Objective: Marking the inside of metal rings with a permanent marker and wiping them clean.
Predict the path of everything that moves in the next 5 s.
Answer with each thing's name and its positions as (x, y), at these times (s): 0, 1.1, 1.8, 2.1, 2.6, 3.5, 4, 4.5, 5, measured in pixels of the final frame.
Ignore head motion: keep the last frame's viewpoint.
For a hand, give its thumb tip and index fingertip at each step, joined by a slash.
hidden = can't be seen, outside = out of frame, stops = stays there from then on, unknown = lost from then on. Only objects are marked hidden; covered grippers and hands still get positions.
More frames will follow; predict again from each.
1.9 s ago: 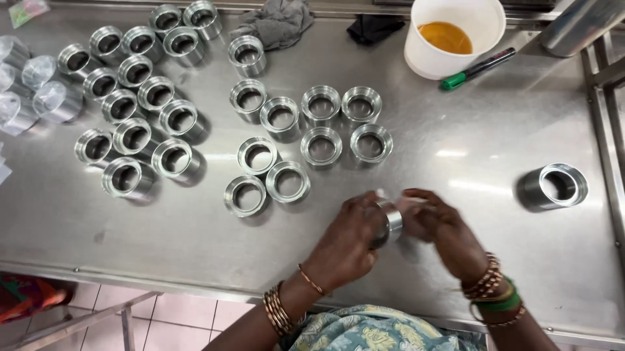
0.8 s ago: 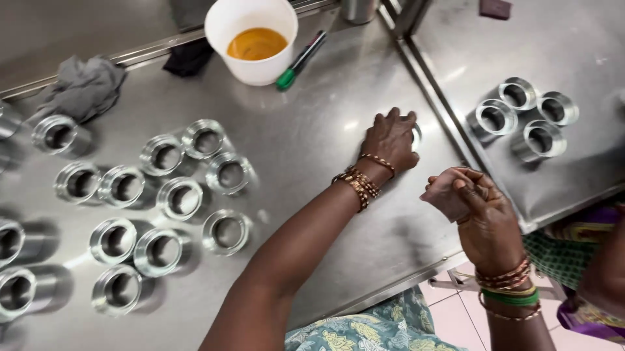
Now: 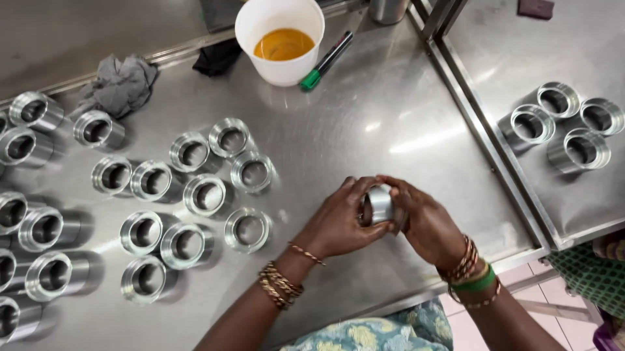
pink wiping cloth: (398, 213) (457, 238) (478, 223) (473, 235) (453, 224) (399, 220) (407, 185) (430, 185) (369, 213)
shiny metal ring: (379, 205) (277, 199) stops
shiny metal ring: (528, 127) (522, 117) (517, 109) (461, 120) (385, 157) (382, 211) (350, 163) (276, 134) (276, 134)
shiny metal ring: (557, 101) (544, 90) (534, 85) (469, 83) (377, 126) (377, 126) (377, 126) (377, 134) (378, 203)
shiny metal ring: (600, 117) (598, 105) (592, 97) (525, 83) (418, 135) stops
shiny metal ring: (580, 151) (581, 138) (569, 132) (503, 130) (411, 171) stops
left hand: (390, 227)/(381, 178) (552, 145)/(567, 94) (558, 111)/(555, 108) (473, 123)/(497, 96) (377, 179)/(366, 126) (397, 226)/(361, 204) (365, 175)/(335, 152) (385, 161)/(376, 117) (364, 183)/(341, 189)
right hand: (398, 189)/(378, 185) (458, 227)/(447, 214) (496, 205)/(471, 203) (487, 218)/(466, 213) (470, 206)/(446, 201) (396, 191)/(373, 190) (425, 183)/(411, 165) (447, 174)/(436, 163) (393, 171)/(365, 170)

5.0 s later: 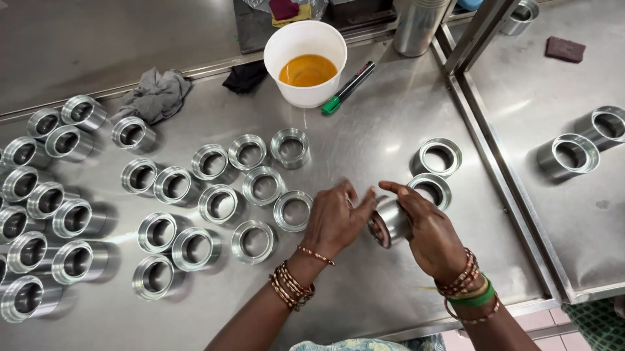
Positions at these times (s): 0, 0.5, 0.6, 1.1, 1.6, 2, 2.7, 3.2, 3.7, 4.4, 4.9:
pink wiping cloth: (381, 230) (489, 213) (500, 211) (404, 238) (420, 241) (488, 215) (422, 220) (490, 218) (449, 230) (504, 230) (480, 233)
shiny metal ring: (390, 221) (319, 167) stops
shiny metal ring: (437, 158) (437, 158) (437, 158) (437, 158) (437, 158) (423, 129) (400, 212) (347, 203) (337, 206) stops
shiny metal ring: (429, 192) (429, 192) (429, 193) (407, 230) (366, 235) (323, 248) stops
shiny metal ring: (569, 156) (569, 156) (569, 156) (569, 156) (569, 156) (569, 156) (569, 156) (569, 156) (435, 215) (363, 160) (348, 144)
shiny metal ring: (603, 127) (603, 127) (603, 127) (603, 127) (603, 127) (603, 127) (603, 127) (603, 127) (603, 127) (603, 127) (434, 210)
left hand: (378, 199)/(355, 203) (395, 202)/(376, 163) (445, 226)/(409, 168) (413, 252)/(404, 210) (369, 262)/(368, 212) (403, 134)/(434, 93) (401, 220)/(390, 195) (375, 235)/(377, 194) (421, 230)/(454, 217) (390, 195)/(396, 152) (409, 228)/(450, 211)
right hand: (408, 190)/(381, 186) (511, 202)/(504, 186) (516, 204)/(514, 185) (429, 206)/(403, 197) (436, 227)/(417, 214) (502, 201)/(487, 176) (407, 203)/(394, 186) (513, 206)/(478, 198) (450, 212)/(431, 197) (530, 219)/(506, 205) (463, 204)/(445, 190)

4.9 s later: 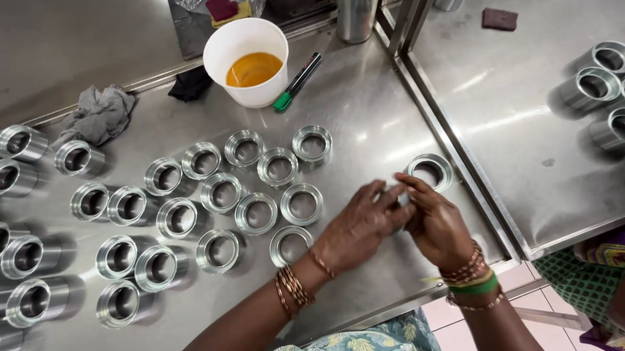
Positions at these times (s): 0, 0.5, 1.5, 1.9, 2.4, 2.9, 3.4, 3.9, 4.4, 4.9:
pink wiping cloth: (437, 218) (416, 224) (406, 231) (416, 240) (373, 102) (322, 105) stops
black marker with green end: (301, 79) (301, 79) (301, 79) (301, 79) (301, 79) (323, 92) (228, 247) (175, 266) (128, 206) (129, 201)
green marker cap: (282, 102) (282, 102) (282, 102) (282, 102) (282, 102) (298, 109) (180, 284) (129, 289) (34, 269) (24, 274)
shiny metal ring: (398, 200) (396, 212) (328, 185) stops
shiny metal ring: (428, 174) (428, 174) (411, 224) (402, 230) (350, 232) (331, 253) stops
left hand: (373, 221)/(409, 200) (403, 235)/(404, 180) (413, 236)/(394, 191) (420, 243)/(394, 192) (345, 257)/(367, 220) (208, 327)/(195, 301) (207, 285)/(202, 264) (163, 300)/(155, 291) (21, 248)/(54, 265) (3, 254)/(36, 268)
right hand: (422, 191)/(404, 179) (426, 193)/(396, 187) (433, 199)/(406, 193) (428, 205)/(398, 202) (373, 89)/(372, 84) (348, 82)/(347, 77) (259, 235)/(250, 216) (188, 259)/(185, 248) (130, 215)/(126, 193) (126, 211)/(129, 190)

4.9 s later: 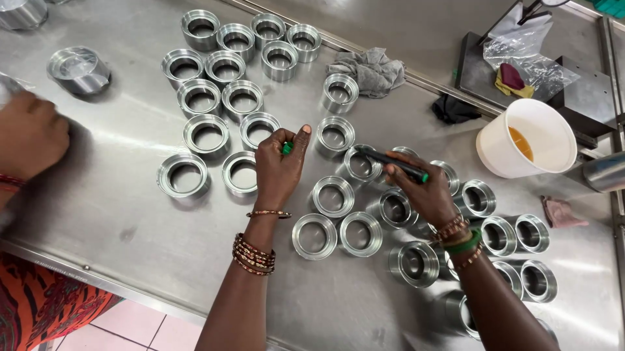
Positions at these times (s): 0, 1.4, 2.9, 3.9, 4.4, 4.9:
black marker with green end: (392, 164) (406, 272) (423, 272) (449, 337) (490, 307) (483, 284)
green marker cap: (287, 148) (279, 140) (294, 155) (285, 154) (273, 153) (273, 154)
left hand: (309, 129)/(298, 152) (300, 121)/(287, 147) (321, 143)/(303, 161) (315, 142)/(299, 160) (302, 140)/(285, 161) (304, 140)/(285, 162)
right hand: (388, 170)/(388, 154) (400, 286)/(397, 256) (413, 289)/(421, 262) outside/(449, 326) (474, 313)/(489, 288) (469, 296)/(478, 266)

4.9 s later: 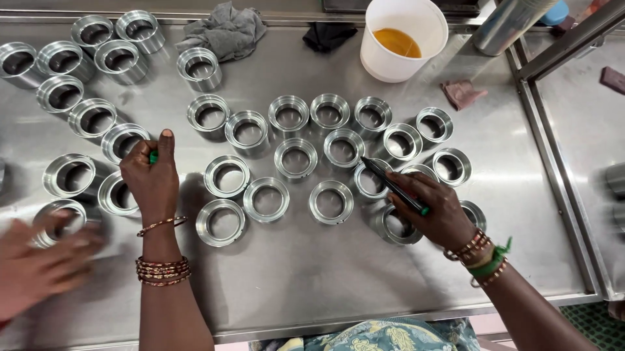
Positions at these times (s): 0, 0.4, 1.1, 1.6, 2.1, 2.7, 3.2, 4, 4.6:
black marker with green end: (394, 186) (411, 187) (389, 109) (343, 116) (366, 107) (445, 114) (433, 134) (448, 139) (433, 137)
green marker cap: (153, 158) (152, 158) (144, 162) (141, 160) (141, 162) (137, 165) (142, 163) (149, 160) (144, 160)
left hand: (170, 130)/(165, 160) (170, 129)/(166, 160) (159, 133)/(160, 162) (156, 132)/(158, 161) (153, 133)/(155, 162) (152, 138)/(156, 159) (156, 135)/(162, 157) (166, 134)/(166, 161) (159, 133)/(163, 157)
right hand: (390, 202)/(387, 171) (403, 202)/(403, 172) (399, 100)/(389, 106) (340, 121)/(337, 108) (370, 101)/(361, 106) (463, 107)/(444, 108) (441, 129)/(427, 131) (452, 135)/(439, 137) (439, 133)/(428, 130)

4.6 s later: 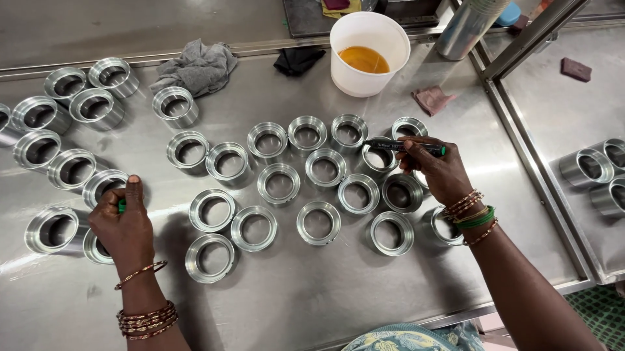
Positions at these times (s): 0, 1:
black marker with green end: (404, 146) (444, 213)
green marker cap: (122, 206) (90, 218)
left hand: (135, 177)/(142, 199) (100, 178)/(107, 209)
right hand: (409, 142)/(399, 140) (452, 211)/(436, 207)

